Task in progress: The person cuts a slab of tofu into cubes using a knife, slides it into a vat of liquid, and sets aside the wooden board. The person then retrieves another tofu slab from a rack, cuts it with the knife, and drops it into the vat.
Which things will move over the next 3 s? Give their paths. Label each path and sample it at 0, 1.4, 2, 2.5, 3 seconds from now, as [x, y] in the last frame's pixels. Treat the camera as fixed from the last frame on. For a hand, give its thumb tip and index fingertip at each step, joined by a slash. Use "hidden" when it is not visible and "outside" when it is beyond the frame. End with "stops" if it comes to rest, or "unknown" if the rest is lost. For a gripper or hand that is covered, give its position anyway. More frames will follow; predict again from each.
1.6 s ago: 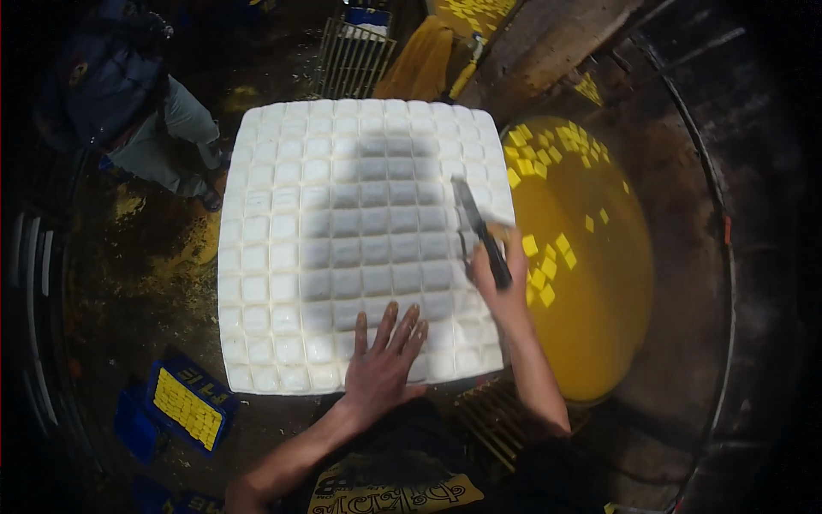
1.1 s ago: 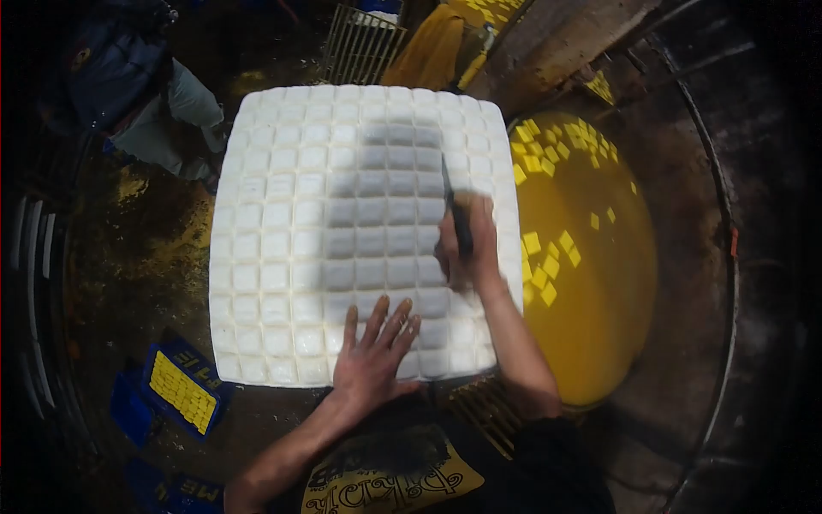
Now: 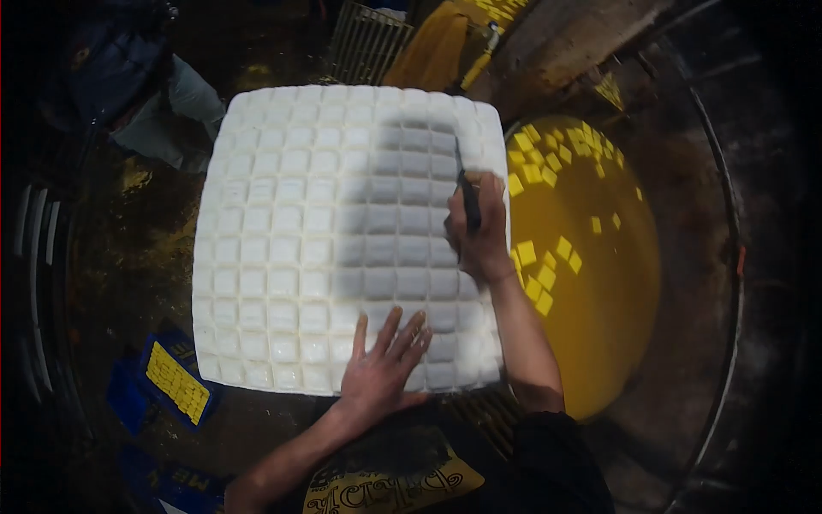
black-handled knife: [465, 184] [495, 342] [480, 421] [442, 461] [292, 409]
left hand: [426, 398]/[429, 335] [463, 398]/[460, 339] [466, 400]/[492, 357] [473, 396]/[502, 374] [174, 427]/[180, 420]
right hand: [457, 199]/[469, 186] [489, 361]/[503, 341] [469, 426]/[486, 424] [440, 472]/[444, 461] [281, 409]/[291, 404]

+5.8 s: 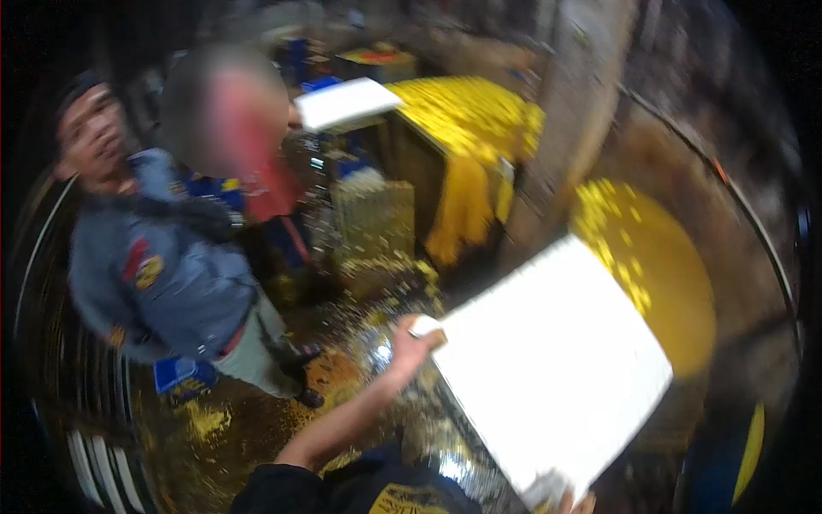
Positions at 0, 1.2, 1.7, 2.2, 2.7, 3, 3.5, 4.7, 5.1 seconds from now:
white gridded tofu slab: [552, 366] [589, 358] [623, 333] [646, 332] [674, 314] [670, 289] [630, 293] hidden hidden
stained wooden board: hidden [546, 411] [622, 370] [648, 336] [679, 302] [672, 274] [648, 250] [640, 347] [593, 408]
left hand: [442, 335]/[417, 320] [526, 314]/[523, 294] [599, 284]/[593, 281] [551, 298]/[546, 271] [515, 307]/[510, 293] [515, 306]/[510, 297] [509, 310]/[506, 299] [639, 365]/[653, 382] [549, 433]/[562, 458]
right hand: [580, 480]/[586, 477] [605, 474]/[617, 459] [665, 418]/[669, 408] [700, 375]/[706, 366] [722, 286]/[723, 288] [697, 243]/[703, 247] [654, 213]/[661, 205] [607, 473]/[606, 449] outside/[499, 490]

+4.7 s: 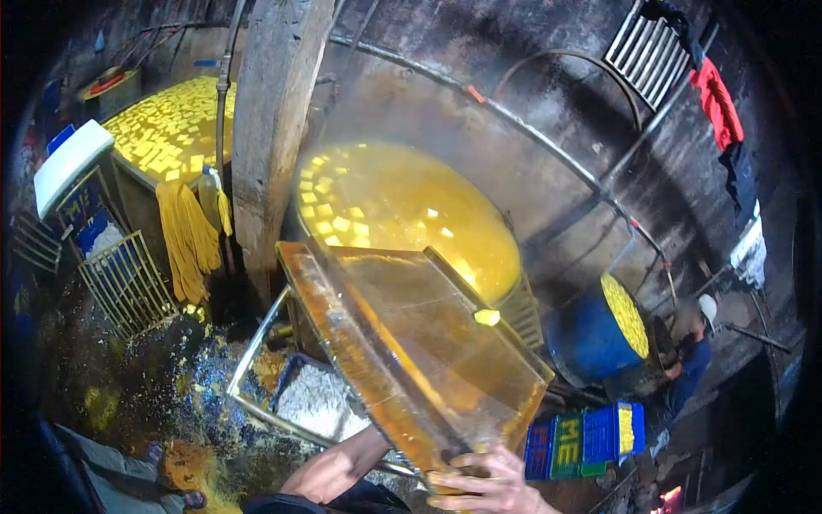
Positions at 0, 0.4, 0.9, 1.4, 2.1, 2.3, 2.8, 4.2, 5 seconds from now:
stained wooden board: [417, 347] [408, 410] [416, 416] [421, 397] [441, 407] [449, 418] [458, 449] hidden hidden
small yellow tofu cube: [487, 317] [487, 317] [497, 379] [492, 281] hidden hidden hidden hidden hidden
left hand: [431, 352]/[461, 351] [382, 451]/[417, 457] [346, 496]/[360, 480] [344, 489]/[355, 497] [365, 493]/[347, 486] [386, 501]/[366, 493] outside unknown
right hand: outside/[438, 498] outside [485, 401]/[475, 379] [497, 289]/[499, 272] [518, 396]/[506, 388] [519, 399]/[508, 396] [524, 406]/[512, 400] unknown

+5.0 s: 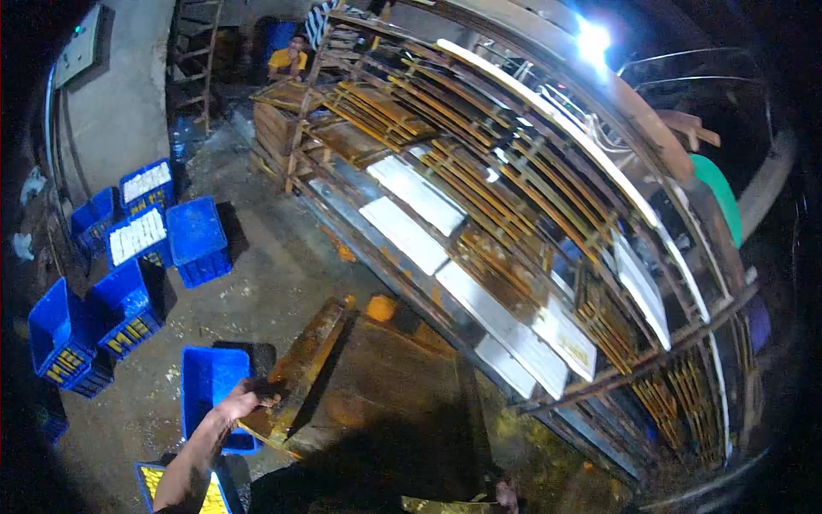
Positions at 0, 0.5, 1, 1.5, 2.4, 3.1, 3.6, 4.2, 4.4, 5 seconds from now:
stained wooden board: [379, 405] [337, 221] [312, 148] [328, 142] [288, 83] hidden hidden hidden hidden hidden
left hand: [276, 396]/[281, 388] [262, 208]/[259, 203] [259, 131]/[259, 133] [306, 140]/[301, 142] [240, 83]/[237, 87] [245, 67]/[242, 71] [228, 61]/[227, 62] [229, 51]/[226, 55] [230, 39]/[227, 42] [216, 59]/[213, 62]
right hand: [483, 472]/[480, 469] [425, 284]/[424, 286] [366, 204]/[370, 204] [360, 156]/[365, 160] [286, 87]/[289, 91] [260, 50]/[261, 52] [270, 44]/[271, 47] [265, 28]/[265, 31] [258, 24]/[258, 26] [212, 40]/[209, 42]

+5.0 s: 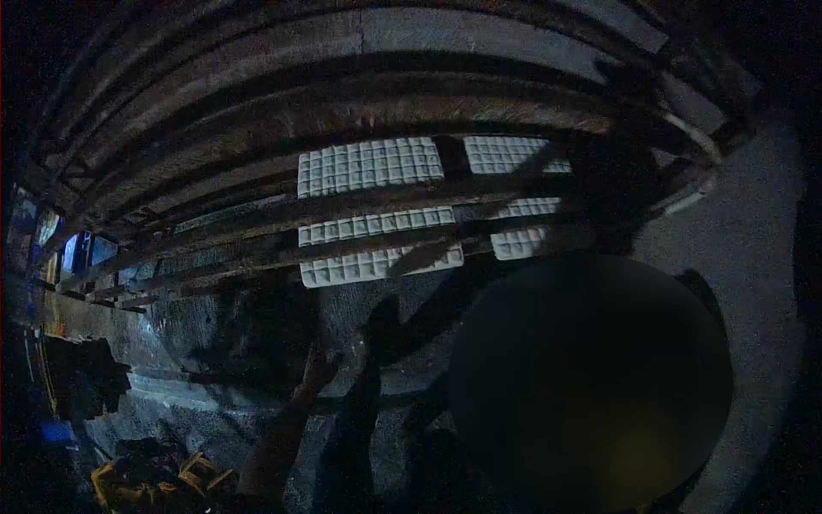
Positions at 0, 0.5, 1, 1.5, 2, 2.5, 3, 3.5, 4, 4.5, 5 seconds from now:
white gridded tofu slab with board: [376, 212] [373, 186] [370, 192] [368, 210] [365, 202] [360, 202] [370, 208] [374, 212] [380, 209] [372, 213] [373, 214]
left hand: [339, 356]/[325, 341] [320, 256]/[305, 243] [306, 277]/[294, 270] [308, 236]/[299, 235] [307, 230]/[303, 234] [305, 204]/[302, 209] [319, 227]/[310, 230] [325, 231]/[312, 238] [328, 237]/[315, 242] [324, 245]/[311, 249] [334, 238]/[319, 240]
right hand: [477, 328]/[484, 316] [422, 257]/[429, 248] [423, 244]/[431, 238] [425, 203]/[430, 203] [440, 195]/[441, 199] [432, 173]/[431, 178] [425, 152]/[421, 156] [419, 157]/[414, 164] [417, 157]/[411, 165] [420, 152]/[413, 156] [412, 152]/[408, 162]

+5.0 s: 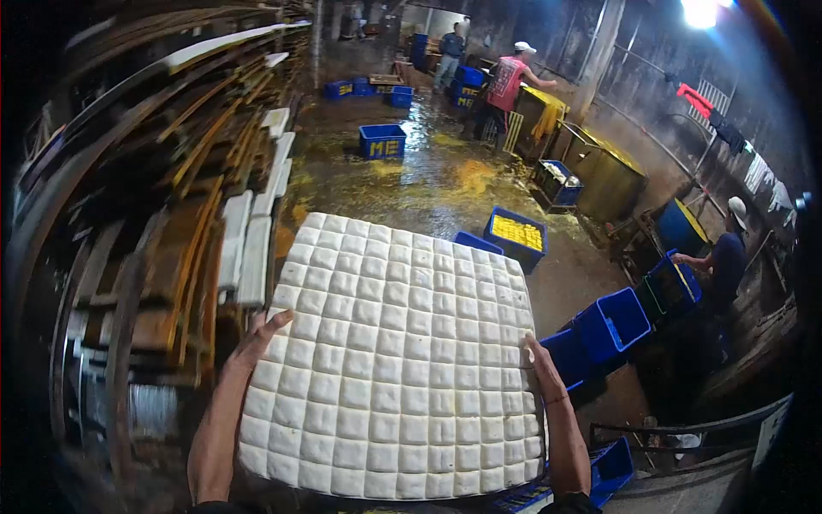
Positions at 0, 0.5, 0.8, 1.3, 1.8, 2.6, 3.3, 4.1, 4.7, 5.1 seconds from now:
black-handled knife: hidden hidden hidden hidden hidden hidden hidden [495, 417] [271, 315] [288, 327]
white gridded tofu slab with board: [398, 360] [402, 366] [402, 355] [404, 340] [400, 338] [418, 320] [420, 278] [403, 286] [356, 283] [356, 283]
left hand: [291, 313]/[294, 303] [273, 306]/[287, 295] [276, 292]/[291, 280] [308, 265]/[322, 254] [309, 271]/[331, 263] [338, 266]/[348, 258] [339, 243]/[344, 242] [285, 293]/[282, 294] [273, 310]/[266, 299] [273, 306]/[273, 304]
right hand: [530, 335]/[515, 346] [537, 342]/[523, 342] [546, 352]/[535, 345] [531, 380]/[524, 369] [510, 386]/[504, 370] [530, 336]/[524, 333] [515, 294]/[505, 295] [489, 428]/[494, 412] [280, 328]/[286, 322] [300, 338]/[305, 333]

